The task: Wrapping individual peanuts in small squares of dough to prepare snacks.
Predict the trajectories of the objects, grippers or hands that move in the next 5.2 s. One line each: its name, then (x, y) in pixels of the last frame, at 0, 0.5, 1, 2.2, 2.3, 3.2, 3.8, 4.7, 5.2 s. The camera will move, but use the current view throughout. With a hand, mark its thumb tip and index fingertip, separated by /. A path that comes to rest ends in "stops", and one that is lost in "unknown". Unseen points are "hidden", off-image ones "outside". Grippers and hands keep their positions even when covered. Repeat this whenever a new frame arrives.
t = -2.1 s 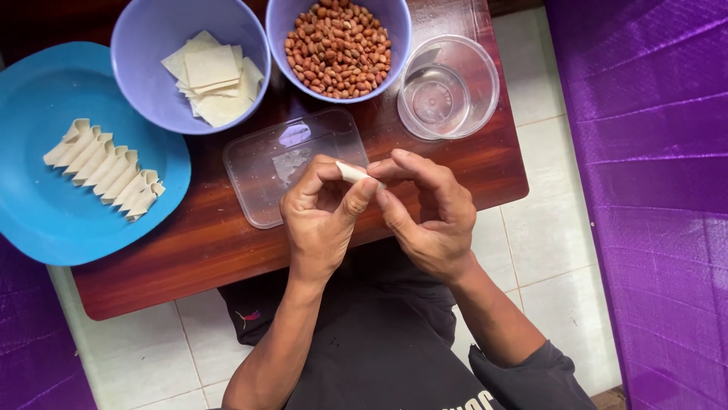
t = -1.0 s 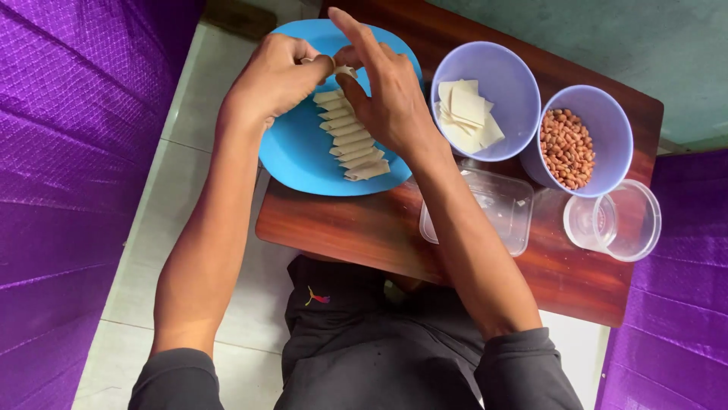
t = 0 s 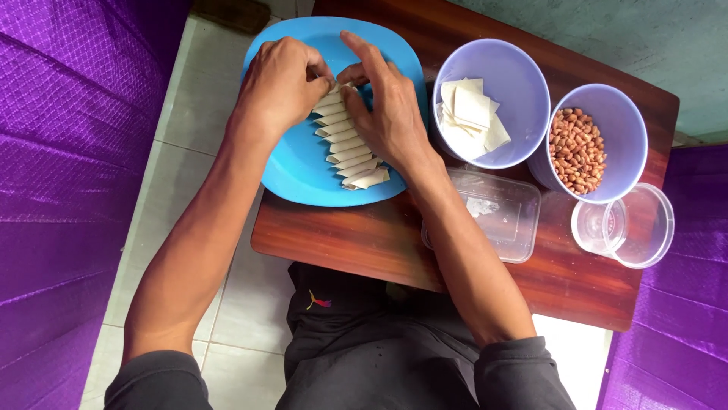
left hand: (323, 83)/(323, 81) (321, 78)/(324, 79) (345, 75)/(342, 70) (576, 234)/(589, 222) (592, 228)/(609, 216) (637, 156)/(665, 138) (643, 157)/(662, 138) stops
right hand: (349, 94)/(344, 36) (350, 89)/(343, 39) (399, 129)/(390, 79) (583, 250)/(593, 262) (591, 250)/(596, 259) (574, 169)/(604, 131) (641, 161)/(641, 133) (593, 179)/(615, 135) (629, 168)/(626, 142)

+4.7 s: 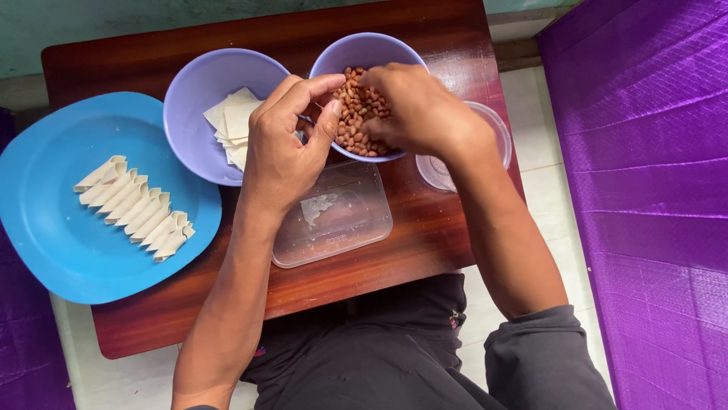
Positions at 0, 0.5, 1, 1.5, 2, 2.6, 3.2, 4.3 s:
left hand: (340, 107)/(344, 82) (341, 110)/(345, 83) (337, 109)/(343, 81) (336, 107)/(340, 81) (335, 109)/(339, 84) (331, 114)/(336, 87) (294, 242)/(297, 226) (280, 210)/(280, 196)
right hand: (373, 133)/(368, 79) (386, 109)/(365, 85) (405, 84)/(392, 70) (396, 126)/(379, 112) (398, 140)/(383, 120) (408, 110)/(394, 89) (318, 235)/(306, 227) (354, 135)/(350, 120)

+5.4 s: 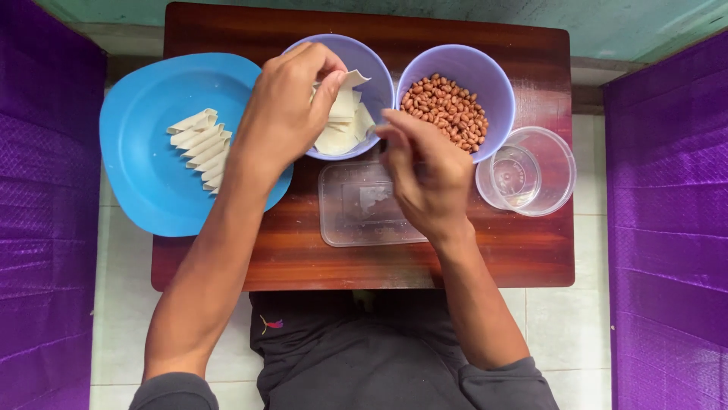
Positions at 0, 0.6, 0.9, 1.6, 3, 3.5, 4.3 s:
flat dough square: (350, 80) (393, 204) (394, 219) (395, 206) (389, 223) (387, 206) (387, 200)
left hand: (338, 76)/(336, 78) (393, 187)/(401, 194) (393, 196)/(405, 197) (387, 198)/(395, 192) (383, 205)/(398, 191) (396, 201)/(399, 195) (398, 198)/(392, 210)
right hand: (390, 137)/(390, 112) (414, 206)/(436, 169) (406, 209)/(424, 167) (414, 196)/(430, 165) (402, 208)/(426, 172) (396, 197)/(428, 158) (398, 198)/(449, 157)

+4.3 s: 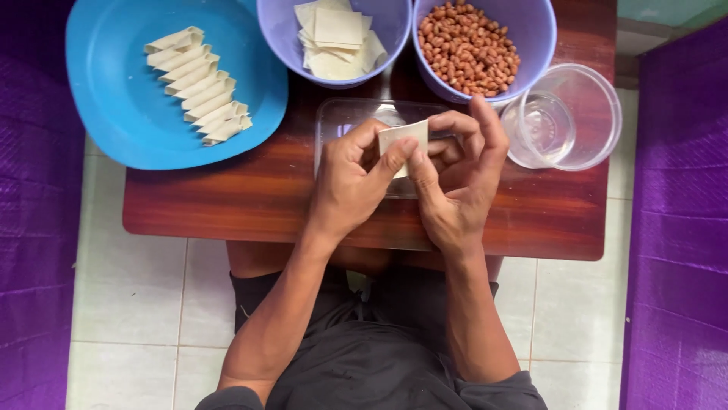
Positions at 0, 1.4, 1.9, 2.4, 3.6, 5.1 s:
flat dough square: (404, 146) (408, 147) (419, 147) (413, 151) (407, 143) (418, 141)
left hand: (418, 140)/(409, 157) (422, 152)/(394, 170) (415, 159)/(397, 172) (403, 151)/(388, 175) (393, 131)/(393, 158) (397, 157)/(393, 163)
right hand: (416, 147)/(484, 97) (442, 133)/(468, 92) (453, 134)/(476, 98) (445, 137)/(467, 102) (416, 153)/(466, 106) (415, 149)/(470, 101)

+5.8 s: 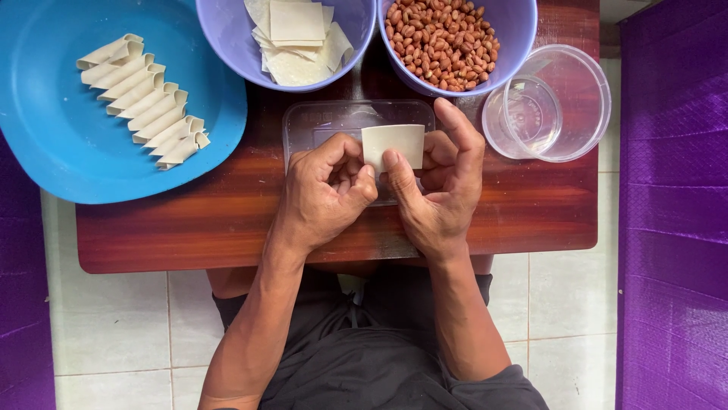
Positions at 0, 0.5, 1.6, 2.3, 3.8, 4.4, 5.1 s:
flat dough square: (392, 147) (397, 139) (370, 165) (352, 146) (356, 155) stops
left hand: (370, 170)/(366, 175) (368, 154)/(368, 174) (378, 190)/(371, 152) (342, 138)/(345, 147) (357, 182)/(360, 143) (362, 177)/(358, 141) (361, 177)/(357, 149)
right hand: (395, 156)/(448, 102) (406, 148)/(449, 99) (407, 175)/(412, 119) (417, 183)/(416, 192) (365, 176)/(377, 122) (384, 167)/(400, 116) (392, 165)/(394, 128)

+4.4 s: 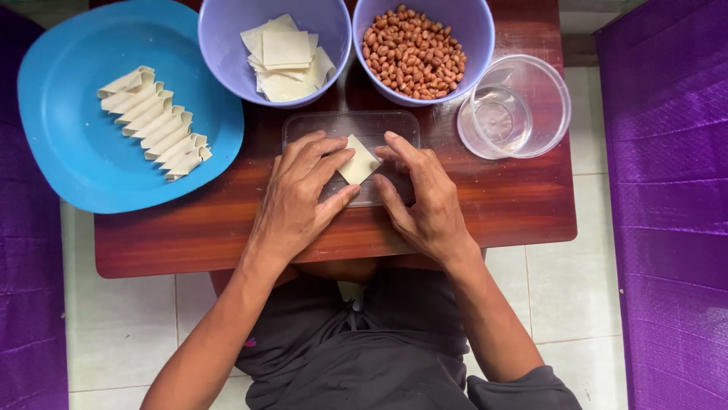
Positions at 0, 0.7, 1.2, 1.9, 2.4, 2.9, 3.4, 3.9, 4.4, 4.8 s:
left hand: (359, 188)/(354, 155) (358, 188)/(353, 162) (349, 168)/(344, 149) (339, 165)/(340, 156) (339, 164)/(341, 158) (340, 164)/(343, 156) (340, 159)/(344, 154) (336, 161)/(342, 153) (304, 85)/(315, 75) (362, 141)/(371, 134)
right hand: (377, 176)/(388, 131) (384, 174)/(383, 141) (376, 173)/(383, 180) (403, 187)/(418, 230) (411, 183)/(422, 229) (402, 178)/(410, 164) (370, 166)/(357, 135) (398, 159)/(408, 120) (400, 142)/(409, 107) (413, 140)/(405, 152)

